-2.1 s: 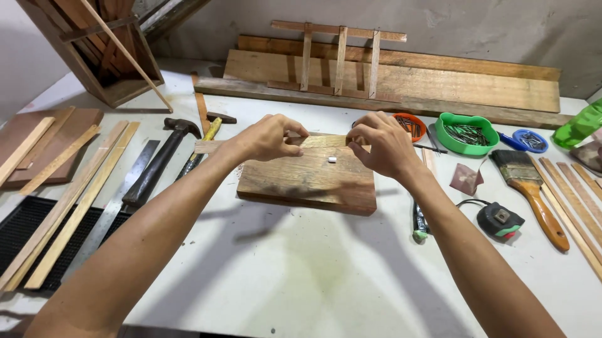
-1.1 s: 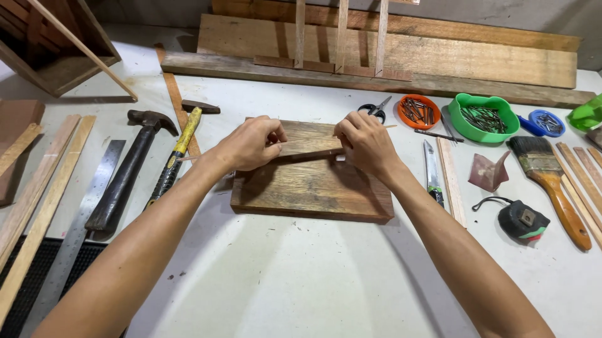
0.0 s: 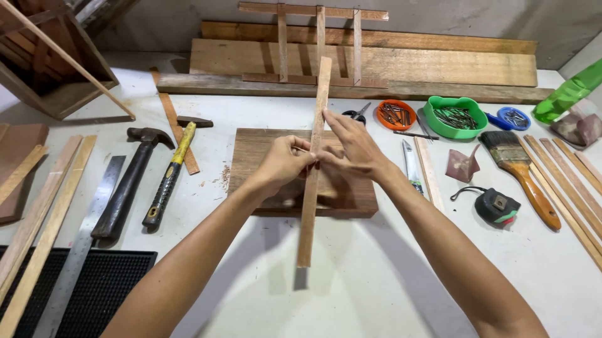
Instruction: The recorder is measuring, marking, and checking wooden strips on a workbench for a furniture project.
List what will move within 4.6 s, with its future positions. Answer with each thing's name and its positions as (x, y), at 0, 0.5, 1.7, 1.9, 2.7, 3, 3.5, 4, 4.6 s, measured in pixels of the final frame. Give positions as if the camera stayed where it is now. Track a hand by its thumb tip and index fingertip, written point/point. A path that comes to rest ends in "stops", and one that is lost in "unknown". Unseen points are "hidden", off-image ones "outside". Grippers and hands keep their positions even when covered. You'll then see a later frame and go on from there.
thin wooden strip: (315, 152) (298, 158) (294, 150) stops
folded reddish sandpaper: (462, 164) (462, 164) (462, 164) (462, 164) (462, 164) (462, 164) (466, 168) (494, 151) (419, 137)
left hand: (317, 154)/(314, 151) (295, 150)/(290, 136) (296, 151)/(292, 133) (338, 162)/(342, 131) (479, 178)/(497, 161) (502, 153)/(482, 146) (490, 153)/(475, 134) (509, 145)/(518, 138) (442, 121)/(436, 120)
right hand: (318, 155)/(326, 108) (298, 159)/(300, 124) (319, 162)/(319, 122) (361, 168)/(362, 125) (516, 192)/(531, 152) (508, 171)/(517, 137) (494, 163)/(497, 133) (527, 153)/(530, 130) (457, 125)/(455, 117)

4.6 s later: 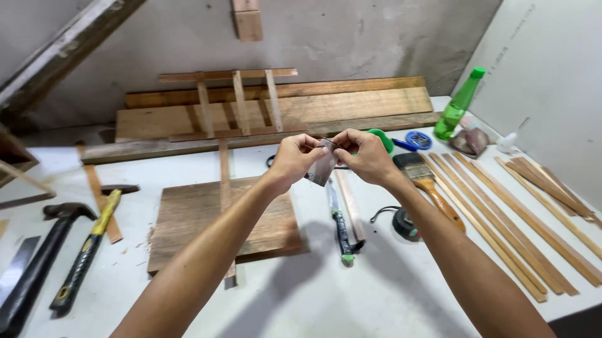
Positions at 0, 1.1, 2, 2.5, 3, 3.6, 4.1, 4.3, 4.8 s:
thin wooden strip: (226, 202) (222, 205) (224, 216) (219, 203) (226, 216) (226, 211) (225, 207) (228, 208) (228, 211)
folded reddish sandpaper: (322, 164) (212, 234) (213, 195) (209, 215) (212, 182) (215, 204) (215, 206) (214, 188) (215, 178)
left hand: (326, 149)/(323, 149) (201, 235)/(195, 228) (208, 196)/(203, 198) (206, 218)/(200, 216) (210, 182)/(204, 182) (209, 207)/(203, 205) (208, 206)/(202, 205) (207, 186)/(203, 186) (209, 177)/(203, 178)
right hand: (336, 151)/(334, 144) (204, 248)/(206, 231) (201, 238)/(212, 194) (198, 243)/(213, 224) (208, 227)/(218, 180) (209, 231)/(216, 211) (202, 250)/(214, 206) (202, 222)/(215, 186) (203, 219)/(215, 177)

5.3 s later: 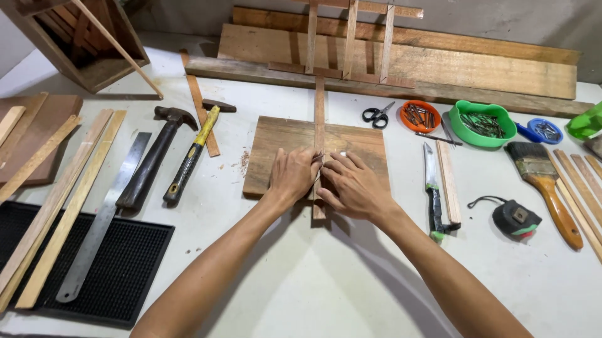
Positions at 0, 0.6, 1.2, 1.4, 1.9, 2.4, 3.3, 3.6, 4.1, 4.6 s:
folded reddish sandpaper: (318, 160) (317, 173) (315, 122) (316, 124) (319, 165) (320, 175) (319, 119) (321, 141) (321, 179) (316, 141)
left hand: (319, 163)/(315, 158) (316, 163)/(313, 164) (314, 111)/(312, 113) (312, 114)/(310, 118) (315, 154)/(314, 158) (315, 164)/(313, 169) (316, 110)/(315, 112) (317, 134)/(316, 138) (320, 167)/(316, 171) (313, 132)/(310, 136)
right hand: (319, 191)/(325, 168) (317, 201)/(323, 165) (310, 161)/(322, 113) (312, 164)/(323, 118) (320, 198)/(327, 162) (318, 212)/(327, 168) (313, 159)/(327, 116) (321, 162)/(325, 141) (320, 207)/(331, 177) (313, 162)/(324, 137)

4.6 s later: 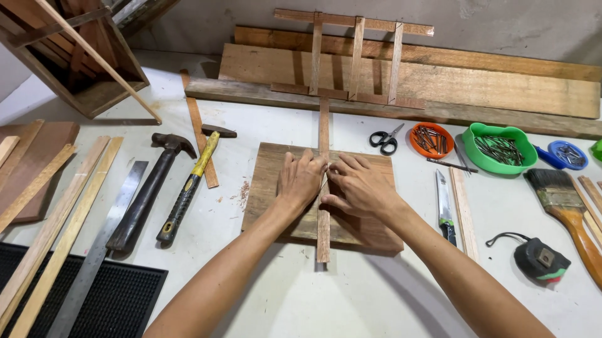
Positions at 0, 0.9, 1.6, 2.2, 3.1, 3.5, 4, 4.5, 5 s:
folded reddish sandpaper: (325, 173) (325, 187) (327, 182) (326, 152) (329, 207) (323, 159) (325, 159) (329, 223) (331, 224)
left hand: (322, 164)/(318, 167) (326, 179)/(319, 186) (324, 173)/(325, 175) (324, 141)/(323, 143) (326, 194)/(325, 195) (320, 146)/(319, 149) (323, 145)/(321, 150) (330, 210)/(324, 211) (333, 213)/(326, 214)
right hand: (322, 200)/(333, 172) (323, 217)/(332, 192) (324, 213)/(341, 189) (320, 177)/(337, 151) (332, 231)/(342, 207) (327, 168)/(331, 154) (336, 168)/(335, 159) (341, 237)/(344, 228) (347, 236)/(347, 232)

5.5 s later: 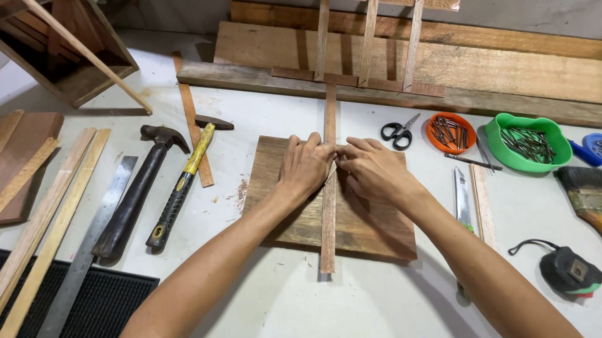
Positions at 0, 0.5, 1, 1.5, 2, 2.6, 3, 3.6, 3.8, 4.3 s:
thin wooden strip: (329, 175) (328, 172) (330, 175) (335, 182) (327, 175) (332, 175) (338, 185) (322, 194) stops
folded reddish sandpaper: (332, 166) (332, 151) (331, 183) (331, 206) (328, 166) (328, 174) (330, 215) (249, 195) (225, 205) hidden
left hand: (336, 154)/(328, 155) (337, 135)/(332, 133) (334, 188)/(325, 189) (328, 217)/(321, 221) (329, 156)/(322, 162) (333, 171)/(326, 171) (337, 233)/(333, 228) (217, 224)/(217, 216) (193, 232)/(189, 227) (245, 214)/(236, 191)
right hand: (349, 176)/(343, 165) (349, 156)/(341, 141) (349, 213)/(350, 207) (341, 259)/(352, 249) (344, 177)/(337, 168) (345, 192)/(340, 183) (350, 260)/(344, 245) (260, 252)/(238, 222) (228, 260)/(208, 236) (302, 210)/(289, 179)

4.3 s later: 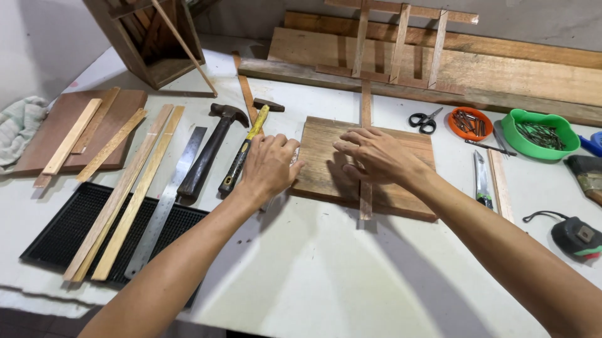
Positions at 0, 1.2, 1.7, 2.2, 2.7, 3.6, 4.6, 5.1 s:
thin wooden strip: (366, 127) (373, 138) (373, 188) (367, 209) (359, 208) (359, 208) (362, 206) (362, 198)
folded reddish sandpaper: hidden hidden (262, 184) (262, 184) (262, 184) (314, 137) (352, 173) (359, 138)
left hand: (302, 165)/(295, 147) (376, 102)/(374, 94) (374, 147)/(370, 129) (364, 164)/(363, 154) (273, 157)/(265, 147) (307, 153)/(297, 148) (366, 166)/(355, 165) (365, 124)/(360, 125)
right hand: (347, 169)/(337, 143) (383, 122)/(381, 96) (372, 178)/(377, 135) (366, 190)/(373, 155) (282, 178)/(270, 145) (319, 152)/(323, 146) (367, 194)/(372, 146) (369, 195)/(382, 126)

